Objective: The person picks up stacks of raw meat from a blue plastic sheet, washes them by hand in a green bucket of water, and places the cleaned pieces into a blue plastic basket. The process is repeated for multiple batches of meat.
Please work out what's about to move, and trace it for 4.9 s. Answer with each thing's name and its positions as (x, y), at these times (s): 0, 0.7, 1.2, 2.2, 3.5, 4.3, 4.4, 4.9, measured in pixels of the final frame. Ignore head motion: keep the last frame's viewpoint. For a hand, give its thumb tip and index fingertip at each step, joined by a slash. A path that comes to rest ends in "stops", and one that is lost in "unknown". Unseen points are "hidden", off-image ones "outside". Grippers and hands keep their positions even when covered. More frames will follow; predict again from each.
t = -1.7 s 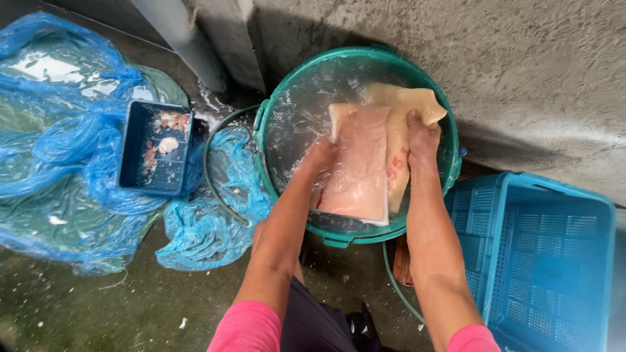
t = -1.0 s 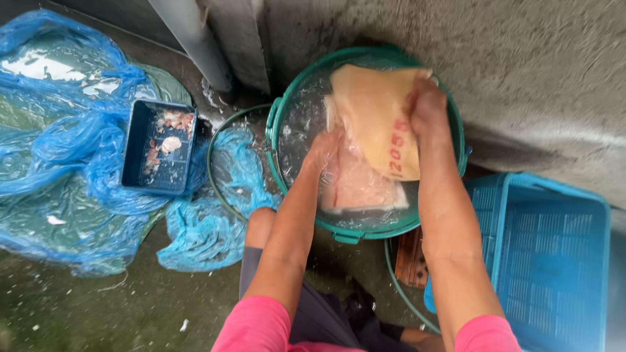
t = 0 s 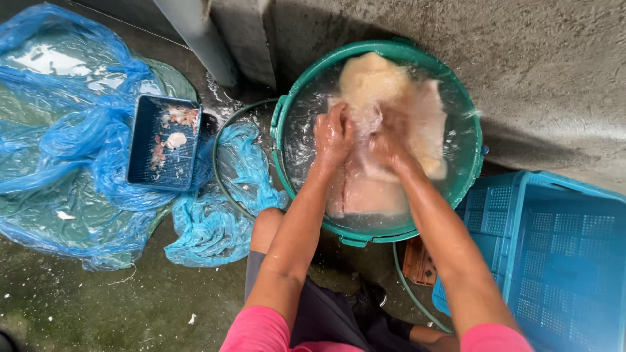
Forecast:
wrinkled pale pork skin slab: (389, 112) (407, 116) (389, 109) (391, 123) (394, 93) (394, 120) (379, 120) (393, 134)
left hand: (352, 123)/(343, 105) (383, 135)/(364, 114) (363, 125)/(357, 118) (365, 154)/(383, 139) (399, 125)/(380, 102) (349, 116)/(351, 107) (346, 113)/(344, 102) (359, 120)/(351, 103)
right hand: (360, 135)/(376, 104) (451, 109)/(436, 103) (372, 138)/(380, 114) (357, 110)/(371, 78) (401, 85)/(400, 79) (353, 131)/(357, 117) (353, 138)/(355, 122) (433, 118)/(438, 111)

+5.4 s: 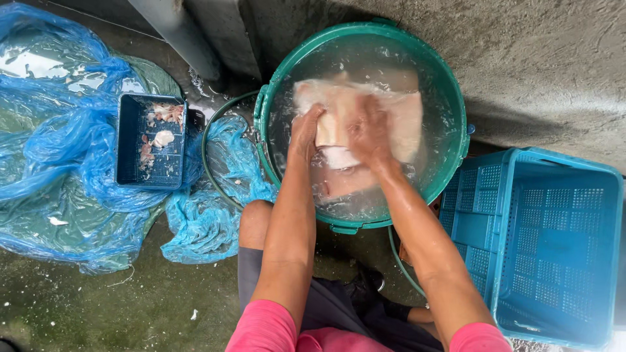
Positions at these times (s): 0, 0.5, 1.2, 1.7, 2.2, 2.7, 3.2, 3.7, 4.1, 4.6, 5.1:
wrinkled pale pork skin slab: (362, 122) (363, 120) (423, 90) (416, 86) (420, 106) (434, 110) (438, 122) (443, 129) (456, 139) (578, 184) outside
left hand: (324, 110)/(328, 109) (329, 109)/(326, 99) (376, 117)/(371, 106) (366, 112)/(365, 99) (368, 110)/(369, 95) (368, 105)/(369, 84) (373, 109)/(373, 90) (374, 113)/(374, 94) (375, 130)/(386, 112) (464, 157)/(477, 140) (586, 249)/(616, 230)
right hand: (343, 124)/(357, 97) (408, 112)/(431, 99) (461, 53)/(487, 33) (437, 52)/(477, 33) (480, 82)/(508, 72) (504, 124)/(513, 120) (499, 135)/(504, 130) (503, 145)/(506, 140) (505, 150)/(509, 145) (619, 210)/(616, 210) outside

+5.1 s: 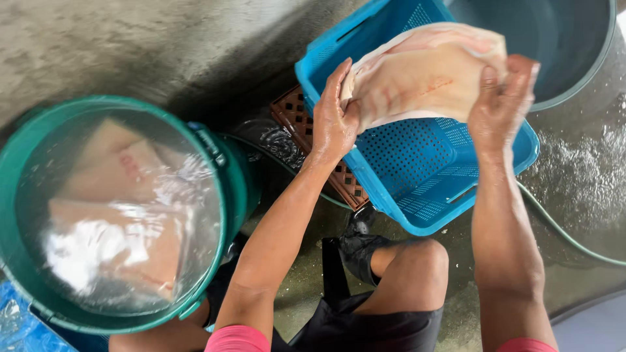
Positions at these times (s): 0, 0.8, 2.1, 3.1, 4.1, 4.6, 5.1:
wrinkled pale pork skin slab: (425, 78) (368, 83) (350, 84) stops
pork skin slab with red line: (122, 244) (122, 244) (122, 244) (122, 243) (149, 227) (148, 205) (145, 202)
left hand: (351, 100)/(347, 60) (339, 102)/(333, 81) (136, 182)/(69, 156) (35, 278)/(33, 262) (82, 242)/(119, 217) (77, 249)/(102, 223) (111, 223)/(120, 217)
right hand: (488, 66)/(502, 65) (387, 64)/(393, 53) (155, 167)/(141, 143) (140, 244)/(131, 226) (94, 244)/(80, 220) (123, 194)/(128, 182) (117, 232)/(91, 205)

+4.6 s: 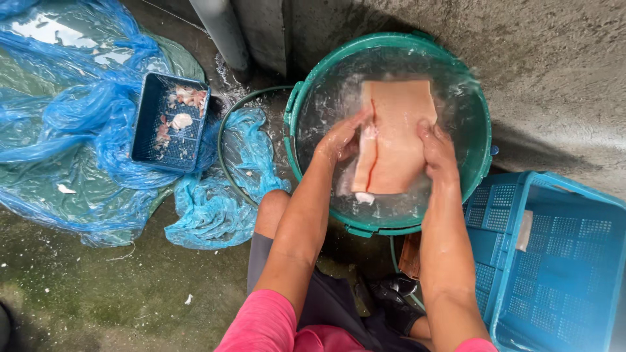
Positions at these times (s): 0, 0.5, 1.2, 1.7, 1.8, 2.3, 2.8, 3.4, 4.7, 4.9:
pork skin slab with red line: (395, 137) (382, 130) (398, 136) (396, 149) (398, 133) (407, 125) (404, 125) (433, 106) (620, 151) outside
left hand: (365, 110)/(372, 112) (358, 115)/(357, 116) (375, 122)/(381, 115) (375, 122)/(370, 113) (378, 117)/(368, 106) (376, 145)/(378, 139) (385, 142)/(374, 137) (401, 130)/(399, 113) (509, 140)/(513, 123) (579, 195)/(604, 179)
right hand: (421, 123)/(416, 119) (381, 129)/(392, 102) (402, 99)/(419, 70) (396, 126)/(402, 109) (411, 113)/(417, 98) (412, 113)/(433, 96) (412, 114)/(425, 98) (469, 95)/(477, 81) outside outside

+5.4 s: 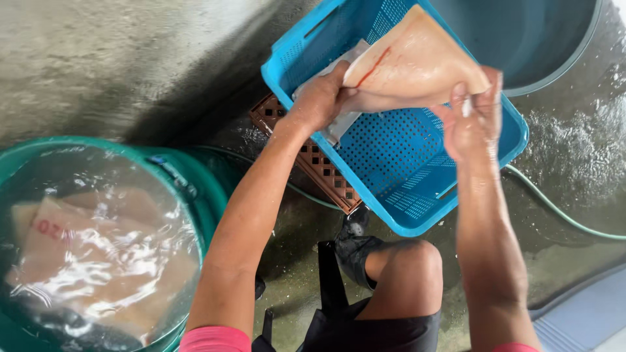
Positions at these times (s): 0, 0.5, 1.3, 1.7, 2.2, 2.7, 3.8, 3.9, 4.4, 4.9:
pork skin slab with red line: (413, 66) (362, 78) (319, 59) stops
pork skin slab stamped 220: (98, 264) (98, 264) (98, 264) (98, 264) (106, 228) (135, 216) (114, 188) stops
large blue plastic basket: (396, 117) (396, 117) (396, 117) (396, 117) (396, 117) (396, 117) (396, 117) (396, 117) (375, 78) (376, 78)
left hand: (353, 88)/(353, 71) (344, 77)/(339, 40) (363, 74)/(353, 37) (202, 118)/(171, 68) (87, 231)/(16, 247) (86, 229)/(56, 241) (139, 159)/(112, 136) (183, 137)/(167, 105) (321, 113)/(325, 100) (321, 115)/(321, 112)
right hand: (460, 81)/(469, 69) (396, 74)/(405, 67) (367, 62)/(370, 49) (214, 114)/(208, 92) (120, 209)/(99, 170) (118, 186)/(117, 161) (150, 131)/(143, 124) (193, 115)/(190, 107) (327, 124)/(330, 117) (328, 132)/(330, 120)

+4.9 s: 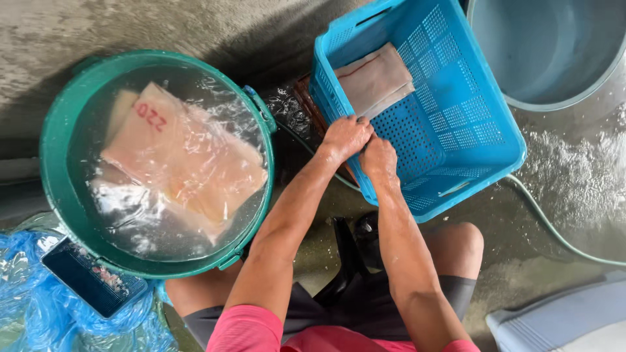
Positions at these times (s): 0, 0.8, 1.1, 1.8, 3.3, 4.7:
pork skin slab stamped 220: (186, 156) (186, 156) (186, 156) (164, 178) (177, 149) (189, 176)
large blue plastic basket: (419, 108) (417, 94) (415, 102) (376, 114) stops
left hand: (362, 133)/(362, 130) (359, 136)/(363, 123) (343, 121)/(345, 99) (118, 183)/(72, 175) (137, 184)/(116, 166) (130, 184)/(134, 179)
right hand: (365, 149)/(368, 137) (368, 141)/(368, 134) (355, 119)/(354, 101) (144, 168)/(144, 142) (163, 111)/(157, 88) (130, 181)/(111, 164)

